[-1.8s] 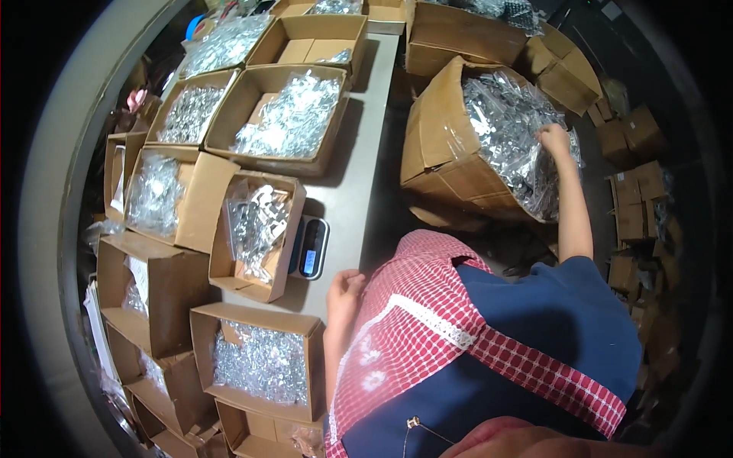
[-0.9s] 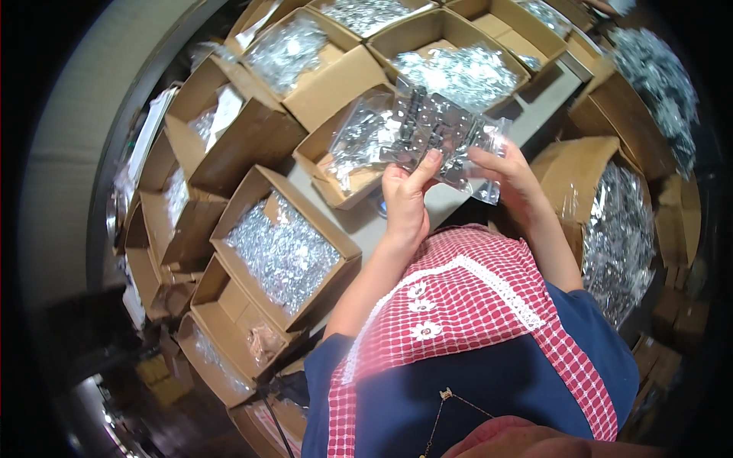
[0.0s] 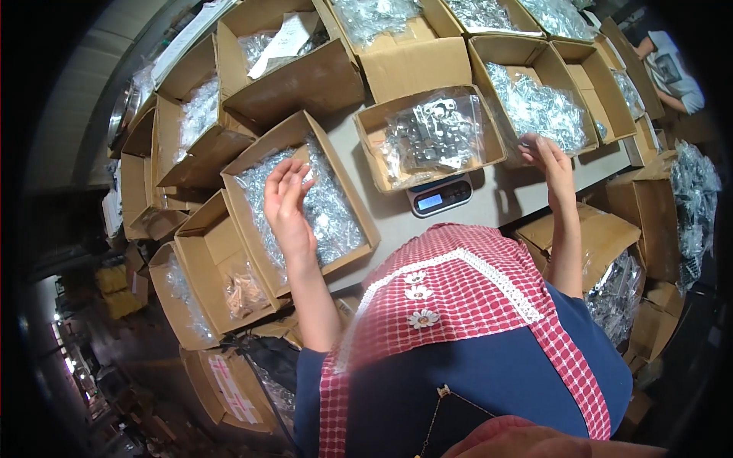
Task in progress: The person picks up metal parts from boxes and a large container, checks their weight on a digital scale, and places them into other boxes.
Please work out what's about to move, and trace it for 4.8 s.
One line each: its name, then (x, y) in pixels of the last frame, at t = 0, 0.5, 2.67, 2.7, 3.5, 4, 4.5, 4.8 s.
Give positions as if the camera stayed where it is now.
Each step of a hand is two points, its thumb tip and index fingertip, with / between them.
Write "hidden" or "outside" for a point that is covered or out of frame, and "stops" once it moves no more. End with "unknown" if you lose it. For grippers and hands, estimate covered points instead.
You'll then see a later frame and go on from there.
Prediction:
small white and brown cardboard box: hidden hidden (615, 56) (613, 54) (465, 66) (325, 76) (375, 121) (390, 108)
left hand: (293, 175)/(290, 162) (326, 164)/(312, 151) (335, 146)/(328, 120) (336, 146)/(328, 120) (428, 59)/(416, 56) (419, 94)/(402, 90) (425, 94)/(408, 88) (427, 94)/(411, 86)
right hand: (542, 139)/(526, 136) (511, 142)/(507, 131) (614, 50)/(636, 55) (613, 49)/(635, 54) (579, 30)/(560, 25) (570, 32)/(568, 33) (558, 27)/(560, 29) (557, 31)/(560, 30)

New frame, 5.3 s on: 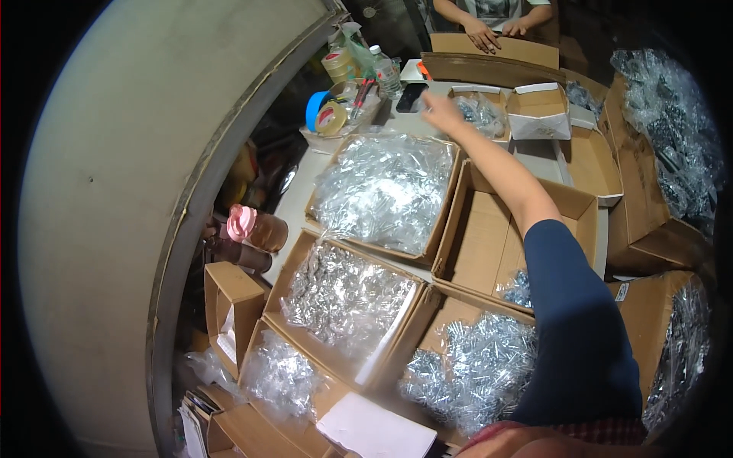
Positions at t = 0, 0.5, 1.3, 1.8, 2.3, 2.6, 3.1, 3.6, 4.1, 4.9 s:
small white and brown cardboard box: (480, 118) (491, 110) (467, 131) stops
small white and brown cardboard box: (376, 433) (373, 434) (381, 440) outside outside outside outside stops
small white and brown cardboard box: (538, 112) (538, 112) (554, 118) hidden hidden hidden hidden hidden hidden hidden
left hand: (397, 436)/(379, 430) (398, 441)/(378, 434) outside outside outside outside outside outside outside outside
right hand: (422, 113)/(426, 103) (482, 136)/(461, 119) (532, 133)/(525, 118) (489, 191)/(475, 175) outside/(412, 454) (462, 420)/(437, 397) (514, 354)/(510, 345) (538, 348)/(539, 337) (527, 356)/(526, 334) (517, 377)/(523, 354)

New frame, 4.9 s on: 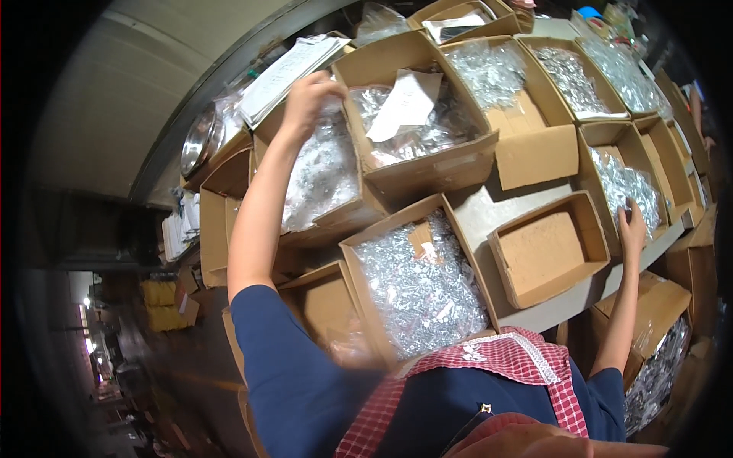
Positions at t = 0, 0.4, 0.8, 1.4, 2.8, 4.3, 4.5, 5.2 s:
small bag of metal rings: (329, 101) (382, 127) (444, 164) (531, 230) hidden hidden hidden (557, 282)
small bag of white parts: (331, 109) (381, 134) (438, 170) (520, 232) (549, 276) stops
small bag with metal cylinders: hidden hidden (388, 117) (525, 245) (545, 249) stops
small bag of metal pins: hidden hidden hidden hidden (541, 126) (597, 157) (598, 161) (536, 210)
clear zip bag of metal hardware: hidden hidden hidden hidden hidden (633, 91) (609, 147) (543, 196)
left hand: (339, 89)/(339, 91) (414, 130)/(414, 124) (404, 103)/(399, 106) (556, 222)/(548, 224) (536, 111)/(534, 103) (598, 135)/(601, 139) (598, 131)/(591, 139) (539, 178)/(535, 177)
right hand: (622, 208)/(629, 200) (621, 207)/(628, 198) (624, 206)/(626, 198) (621, 208)/(619, 203) (565, 102)/(562, 102) (629, 90)/(629, 90) (624, 132)/(617, 126) (654, 175)/(650, 173)

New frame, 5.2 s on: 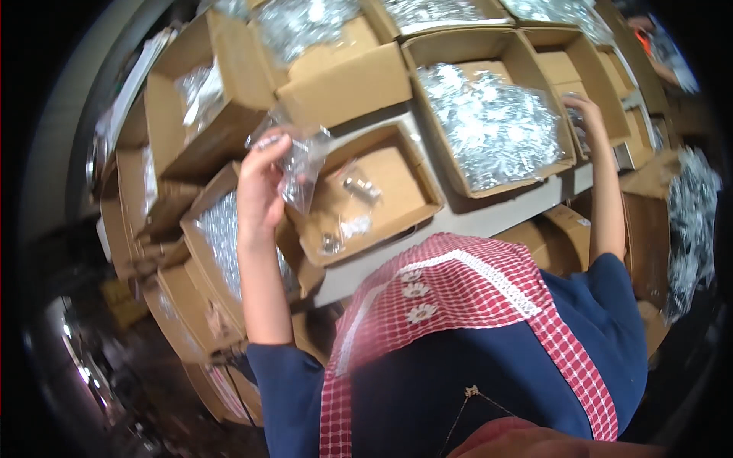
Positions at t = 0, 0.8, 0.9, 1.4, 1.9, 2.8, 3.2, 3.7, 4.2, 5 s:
small bag of metal pins: (289, 172) (295, 206) (319, 214) hidden hidden hidden hidden hidden hidden hidden
clear zip bag of metal hardware: (295, 155) (301, 185) (332, 199) (369, 191) (369, 191) (369, 191) (369, 191) (369, 191) (369, 191) hidden
small bag of bluish screws: (576, 117) (386, 186) (386, 186) (386, 186) (386, 186) hidden hidden hidden hidden hidden
small bag of silver screws: hidden hidden hidden (536, 101) (506, 71) hidden hidden hidden hidden hidden
small bag of copper parts: hidden hidden hidden hidden hidden hidden hidden (220, 262) (202, 228) (378, 162)
left hand: (283, 138)/(291, 133) (287, 169)/(301, 165) (320, 184)/(330, 176) (275, 188)/(282, 176) (195, 258)/(190, 247) (205, 202)/(212, 197) (210, 249)/(210, 244) (208, 248)/(211, 252) (192, 235)/(197, 214) (121, 299)/(127, 297)
right hand: (569, 100)/(565, 96) (491, 89)/(492, 65) (493, 102)/(494, 79) (540, 105)/(529, 96) (538, 74)/(531, 60) (517, 110)/(518, 104) (514, 106)/(516, 99) (504, 118)/(500, 110) (510, 115)/(508, 106) (528, 105)/(530, 95)

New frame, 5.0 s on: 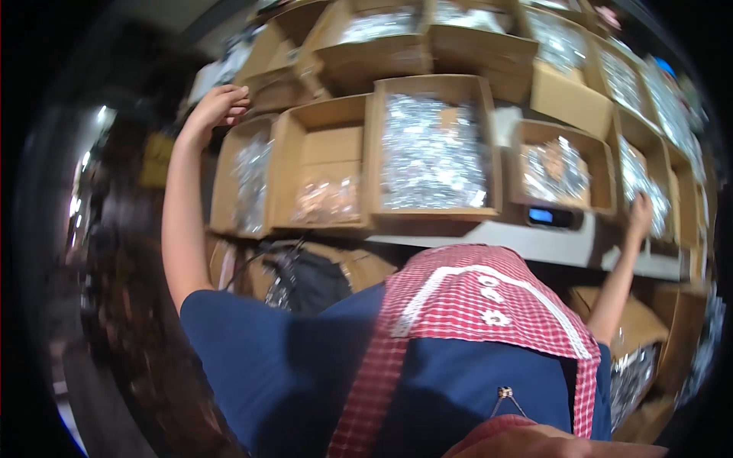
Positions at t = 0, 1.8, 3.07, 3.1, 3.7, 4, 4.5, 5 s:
small bag of silver bolts: hidden hidden (559, 156) (559, 152) (644, 158) (635, 152) (580, 186) (547, 235)
left hand: (248, 86)/(250, 94) (305, 82)/(317, 76) (623, 231)/(613, 234) (629, 233)/(620, 235) (681, 298)/(682, 295) (683, 299)/(685, 298) (654, 255)/(636, 265) (614, 273)/(606, 280)
right hand: (638, 194)/(639, 190) (642, 199)/(639, 199) (620, 170)/(621, 170) (614, 164)/(616, 166) (624, 186)/(625, 182) (619, 193)/(622, 189) (614, 193)/(622, 187) (630, 174)/(633, 188)

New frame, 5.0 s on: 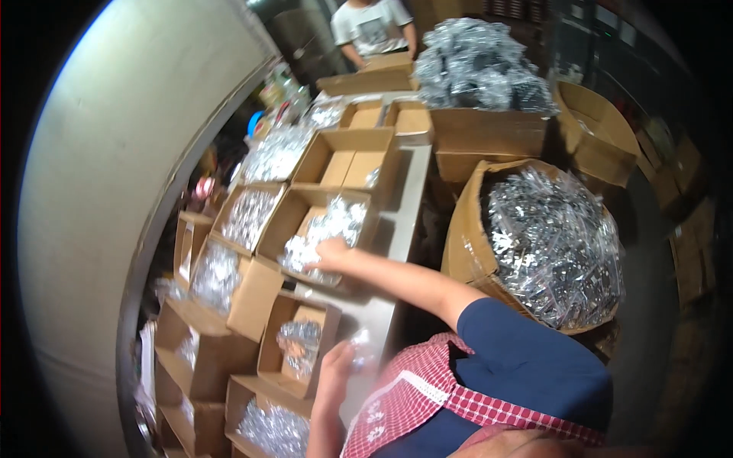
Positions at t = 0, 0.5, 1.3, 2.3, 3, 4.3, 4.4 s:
small bag of silver bolts: (361, 350) (345, 336) (310, 329) hidden hidden hidden hidden
clear bag of metal brackets: hidden hidden hidden hidden outside (348, 449) (340, 428)
left hand: (351, 346)/(364, 346) (320, 367)/(311, 350) (291, 440)/(282, 437) (299, 455)/(295, 449) outside (312, 419)/(325, 426) (305, 391)/(319, 397)
right hand: (306, 273)/(325, 259) (317, 259)/(330, 251) (317, 256)/(329, 243) (323, 243)/(330, 236) (318, 206)/(320, 194) (462, 211)/(460, 189) (491, 228)/(497, 204)

